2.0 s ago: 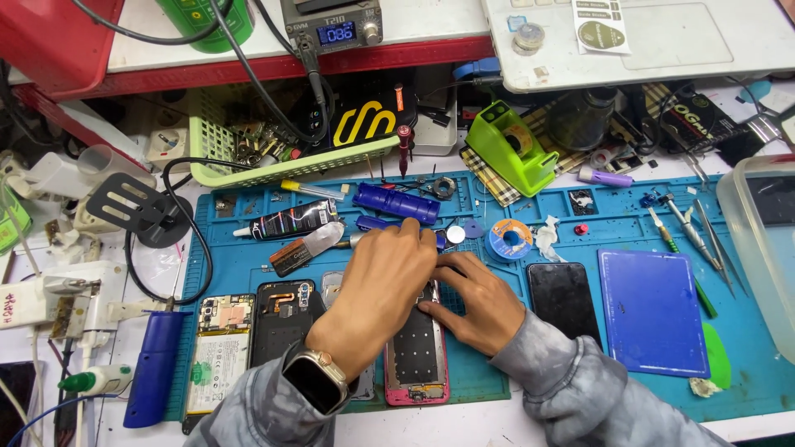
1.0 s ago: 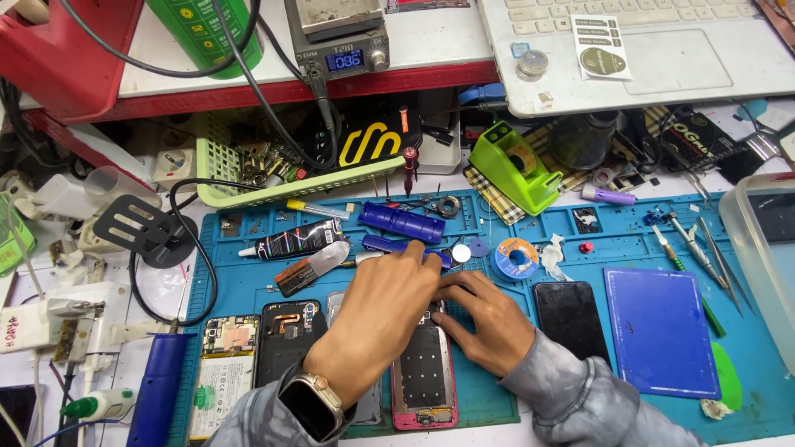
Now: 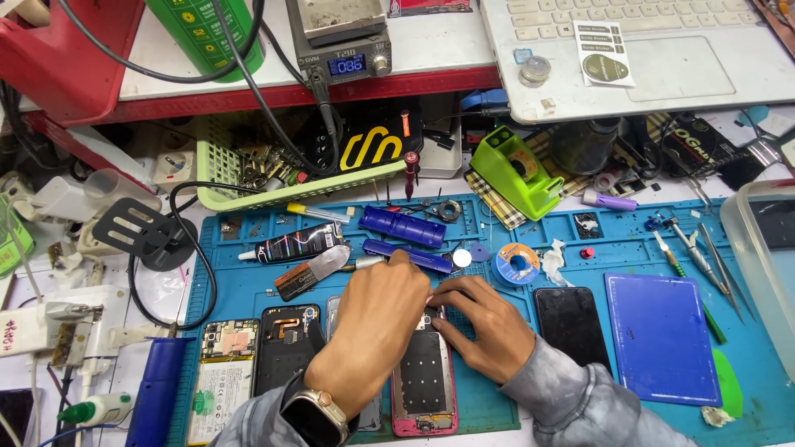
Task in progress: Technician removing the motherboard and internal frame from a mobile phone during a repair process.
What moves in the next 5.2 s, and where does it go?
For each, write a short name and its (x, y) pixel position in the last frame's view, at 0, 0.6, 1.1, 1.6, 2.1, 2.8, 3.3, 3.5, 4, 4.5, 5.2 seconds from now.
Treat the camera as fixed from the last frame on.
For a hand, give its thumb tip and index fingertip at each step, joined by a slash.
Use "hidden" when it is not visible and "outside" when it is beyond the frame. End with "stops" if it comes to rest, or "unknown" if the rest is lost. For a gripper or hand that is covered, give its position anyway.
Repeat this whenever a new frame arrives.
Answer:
left hand: (391, 309)/(406, 290) (392, 318)/(416, 286) (380, 315)/(401, 284) (384, 314)/(403, 291) (381, 318)/(409, 274) (384, 319)/(413, 292) (392, 331)/(429, 289) (400, 326)/(422, 303) (399, 311)/(418, 295) (402, 308)/(420, 293) (409, 312)/(425, 293)
right hand: (433, 319)/(431, 302) (433, 319)/(432, 303) (432, 318)/(431, 302) (432, 319)/(431, 303) (433, 318)/(432, 302) (435, 315)/(439, 310) (430, 325)/(440, 316) (429, 329)/(439, 320) (428, 326)/(432, 303) stops

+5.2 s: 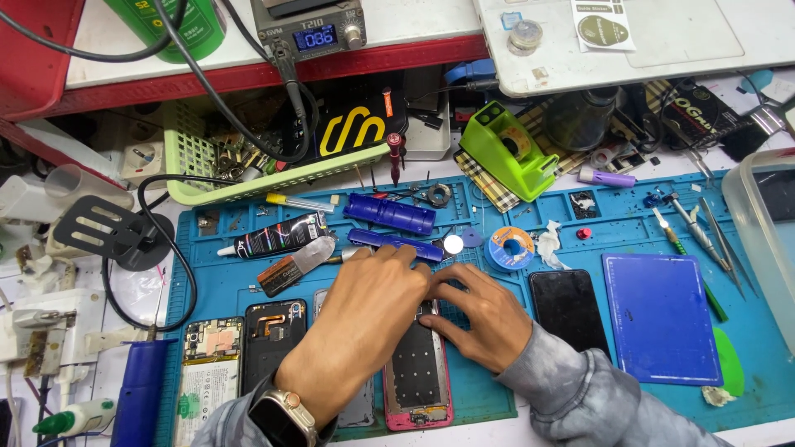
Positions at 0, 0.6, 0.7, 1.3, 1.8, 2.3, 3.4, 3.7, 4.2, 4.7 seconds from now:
left hand: (399, 305)/(415, 285) (396, 311)/(412, 298) (395, 308)/(410, 292) (396, 311)/(416, 274) (376, 314)/(405, 280) (379, 310)/(405, 278) (378, 314)/(408, 277) (379, 312)/(403, 284) (377, 321)/(414, 273) (375, 301)/(406, 275)

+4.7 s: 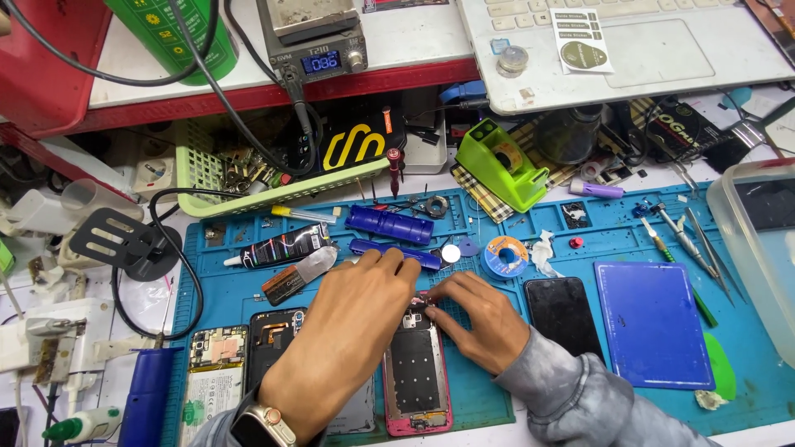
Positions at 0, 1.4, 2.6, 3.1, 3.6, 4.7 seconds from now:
left hand: (375, 306)/(405, 281) (396, 304)/(419, 278) (410, 305)/(437, 275) (409, 299)/(429, 287) (406, 319)/(444, 289) (421, 302)/(439, 283)
right hand: (426, 311)/(429, 300) (433, 308)/(431, 288) (430, 315)/(435, 305) (432, 313)/(438, 312) stops

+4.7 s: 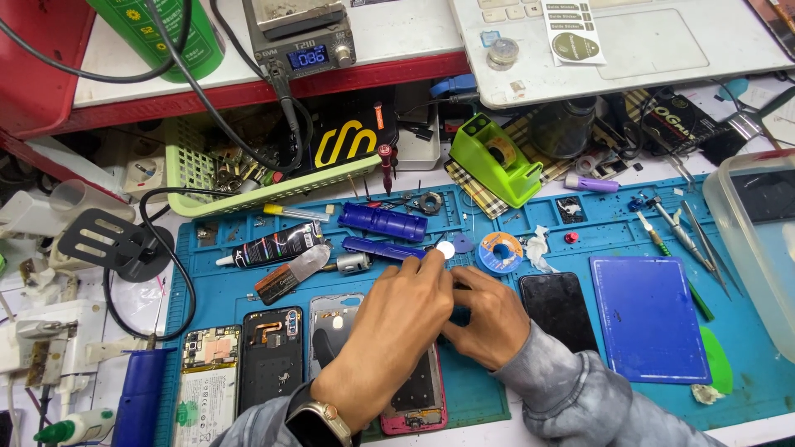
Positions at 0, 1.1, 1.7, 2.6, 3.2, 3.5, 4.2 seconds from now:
left hand: (414, 300)/(432, 281) (401, 323)/(426, 292) (391, 329)/(430, 287) (384, 322)/(414, 287) (394, 306)/(412, 283) (381, 307)/(395, 291) (375, 317)/(398, 292)

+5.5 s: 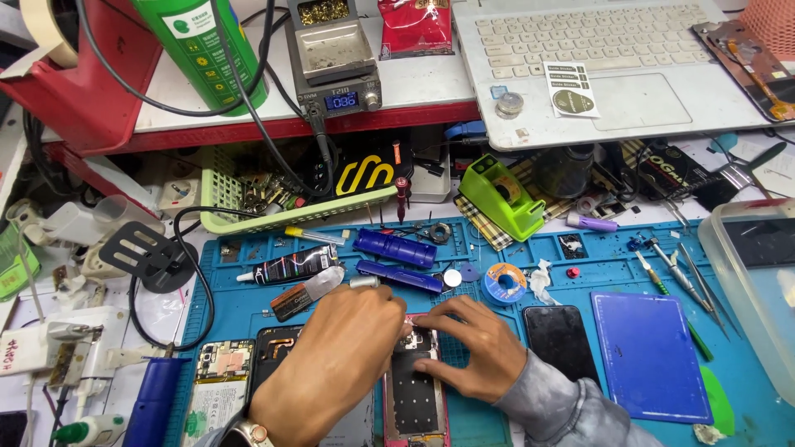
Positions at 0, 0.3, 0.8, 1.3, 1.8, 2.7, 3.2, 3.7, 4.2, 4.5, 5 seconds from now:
pink opened phone: (415, 387) (415, 387) (415, 383) (412, 379) (410, 363) stops
left hand: (392, 331)/(388, 330) (381, 388)/(391, 363) (366, 413)/(366, 430) (357, 416)/(354, 434) (358, 408)/(356, 430) (366, 420)/(367, 425) (374, 425)/(370, 427) (374, 431)/(379, 422) outside/(400, 377) (381, 423)/(383, 413) (396, 425)/(404, 380)
right hand: (415, 365)/(415, 322) (419, 439)/(394, 347) outside/(377, 375) outside/(378, 373) (413, 438)/(379, 361) stops

